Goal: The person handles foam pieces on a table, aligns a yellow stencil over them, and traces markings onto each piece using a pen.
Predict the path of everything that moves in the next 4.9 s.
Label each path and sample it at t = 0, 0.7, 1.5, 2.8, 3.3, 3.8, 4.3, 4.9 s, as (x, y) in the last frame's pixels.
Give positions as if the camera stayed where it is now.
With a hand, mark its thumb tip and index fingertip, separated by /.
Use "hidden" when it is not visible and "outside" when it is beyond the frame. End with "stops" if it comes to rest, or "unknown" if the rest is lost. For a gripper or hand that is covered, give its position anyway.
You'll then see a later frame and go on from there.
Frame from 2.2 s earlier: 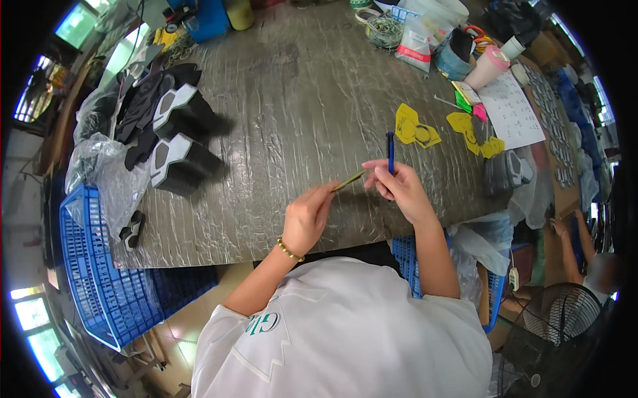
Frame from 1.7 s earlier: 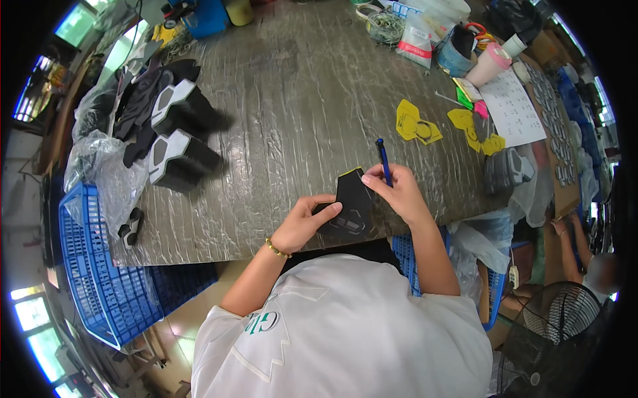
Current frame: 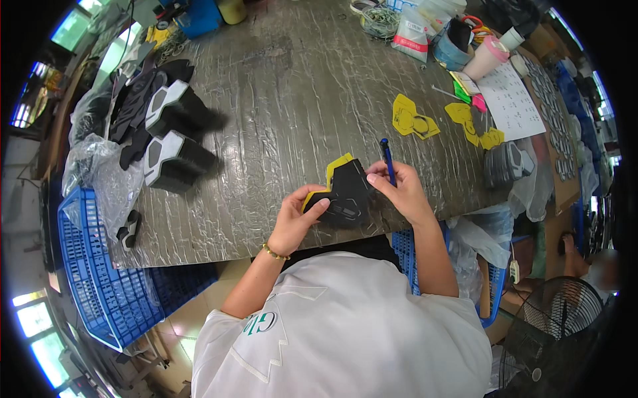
blue pen: (390, 164) (386, 161) (381, 158) (379, 162) (378, 163) (379, 161) (378, 161) (373, 160)
yellow stencil: (332, 172) (341, 160) hidden (342, 161) hidden hidden hidden (336, 160)

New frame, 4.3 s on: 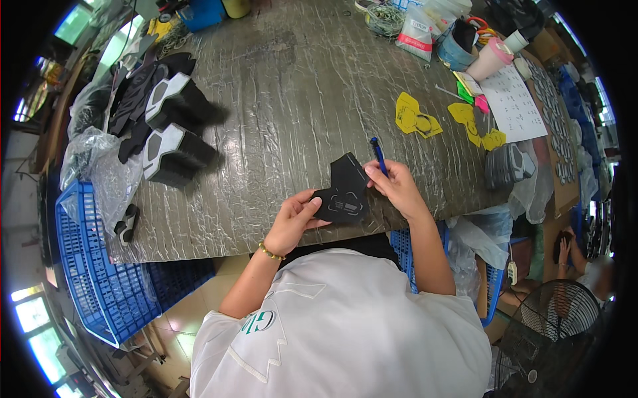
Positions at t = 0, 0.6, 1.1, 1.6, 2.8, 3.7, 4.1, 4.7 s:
blue pen: (381, 159) (376, 158) (373, 159) (369, 162) (373, 158) (344, 184) (343, 181) (346, 191)
yellow stencil: hidden (338, 156) (328, 171) (313, 169) (321, 172) (318, 181) (315, 180) (313, 185)
gray and black foam piece: (344, 191) (342, 191) (338, 192) (332, 191) (327, 200) (319, 185) (316, 184) hidden
left hand: (318, 200)/(328, 196) (316, 200)/(327, 196) (314, 200)/(323, 196) (302, 192)/(305, 184) (300, 166)/(296, 144) (312, 214)/(305, 195) (309, 213)/(299, 195) (309, 218)/(301, 202)
right hand: (366, 170)/(360, 174) (360, 169)/(357, 172) (357, 173)/(356, 173) (354, 177)/(354, 176) (354, 168)/(355, 167) (346, 197)/(339, 176) (345, 193)/(339, 172) (346, 199)/(340, 177)

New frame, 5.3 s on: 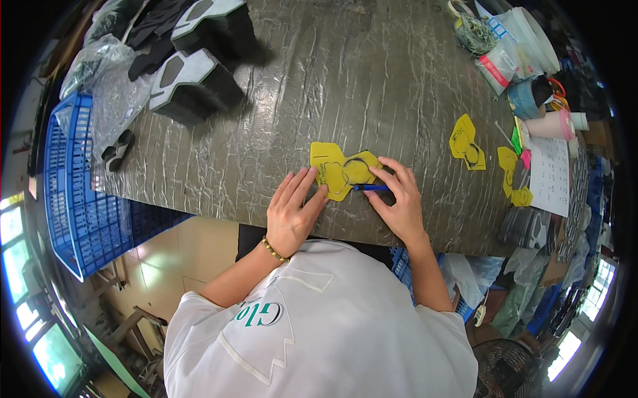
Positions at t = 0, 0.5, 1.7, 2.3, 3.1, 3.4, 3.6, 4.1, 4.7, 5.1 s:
blue pen: (373, 187) (367, 189) (364, 191) (363, 193) (368, 192) (366, 192) (366, 192) (367, 194) (363, 199) (363, 200)
left hand: (322, 202)/(324, 187) (327, 202)/(320, 186) (320, 200)/(323, 188) (320, 200)/(323, 187) (318, 201)/(324, 187) (317, 204)/(325, 186) (315, 207)/(323, 187) (309, 207)/(317, 189) (306, 206)/(312, 193) (304, 207)/(312, 194)

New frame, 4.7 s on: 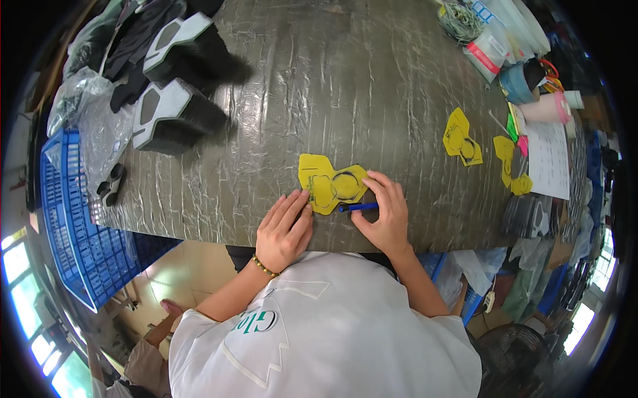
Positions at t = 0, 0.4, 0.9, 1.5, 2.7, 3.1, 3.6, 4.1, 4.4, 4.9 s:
blue pen: (360, 207) (360, 208) (366, 208) (363, 191) (377, 162) (427, 187) (403, 163) (392, 167) (534, 225) (511, 207)
yellow stencil: (330, 184) (329, 184) (330, 184) (327, 181) (201, 180) stops
gray and black foam piece: hidden hidden hidden hidden (338, 181) (367, 208) (330, 156) (347, 164) (392, 167) (431, 77)
stack of gray foam pieces: (164, 109) (164, 109) (164, 109) (164, 109) (164, 109) (164, 109) (164, 109) (164, 109) (164, 109) (178, 98)
left hand: (304, 220)/(308, 207) (302, 220)/(308, 207) (302, 220)/(308, 207) (302, 216)/(305, 204) (299, 185)/(283, 150) (337, 191)/(342, 180) (292, 185)/(308, 181) (290, 171)/(303, 168) (343, 145)/(345, 136) (381, 104)/(393, 93)
right hand: (359, 209)/(366, 181) (359, 210)/(367, 179) (379, 207)/(370, 186) (358, 195)/(370, 172) (363, 179)/(368, 161) (396, 196)/(398, 186) (370, 168)/(369, 153) (376, 171)/(379, 150) (524, 227)/(533, 225) (504, 203)/(507, 198)

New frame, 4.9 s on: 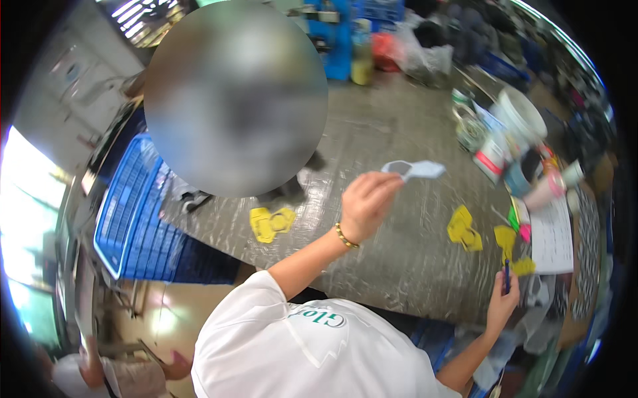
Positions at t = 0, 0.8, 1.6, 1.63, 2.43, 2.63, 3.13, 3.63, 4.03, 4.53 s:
blue pen: (506, 277) (385, 205) (304, 163) (303, 163) (314, 186) (375, 229) (386, 246) (403, 251) (420, 244) (430, 244)
gray and black foam piece: (413, 170) (384, 190) (407, 182) stops
stack of gray foam pieces: (265, 168) (269, 166) (258, 165) (257, 165) (262, 204) (335, 238) (362, 244) (361, 241) (353, 240) (353, 240)
left hand: (390, 192)/(397, 184) (247, 160)/(260, 174) (254, 166)/(265, 170) (253, 166)/(264, 170) (255, 205)/(257, 181) (327, 241)/(325, 216) (341, 251)/(337, 223) (336, 241)/(341, 228) (258, 238)/(243, 210) (261, 244)/(250, 226)
right hand: (499, 273)/(503, 270) (384, 211)/(390, 194) (279, 166)/(300, 174) (277, 164)/(298, 174) (291, 202)/(295, 203) (360, 243)/(359, 243) (373, 252)/(385, 245) (391, 256)/(387, 270) (408, 246)/(406, 244) (416, 248)/(416, 242)

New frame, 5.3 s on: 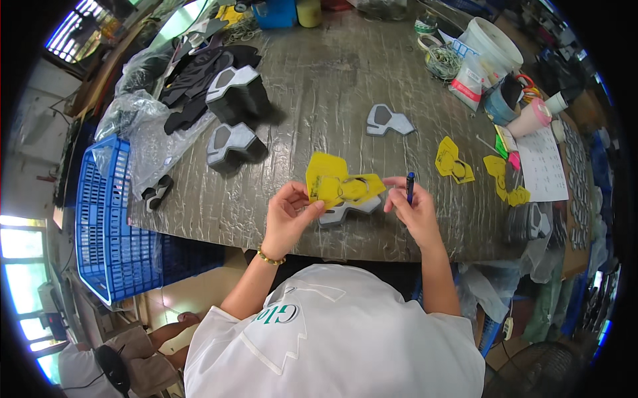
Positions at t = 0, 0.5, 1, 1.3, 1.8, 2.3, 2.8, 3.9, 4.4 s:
blue pen: (410, 189) (397, 193) (391, 208) (365, 214) (371, 211) (369, 208) (370, 210) (367, 211) (394, 186)
yellow stencil: (340, 184) (341, 203) (341, 211) (349, 213) (344, 201) (346, 198) stops
left hand: (318, 204)/(312, 197) (313, 194)/(316, 195) (333, 223)/(327, 195) (343, 236)/(337, 201) (339, 228)/(323, 190) (340, 228)/(332, 197) (336, 231)/(327, 201) (341, 228)/(340, 204) (343, 227)/(342, 204)
right hand: (390, 193)/(382, 186) (383, 195)/(389, 178) (370, 213)/(385, 204) (361, 235)/(375, 203) (365, 226)/(378, 193) (364, 222)/(374, 190) (368, 219)/(375, 193) (367, 217)/(373, 195) (374, 184)/(370, 189)

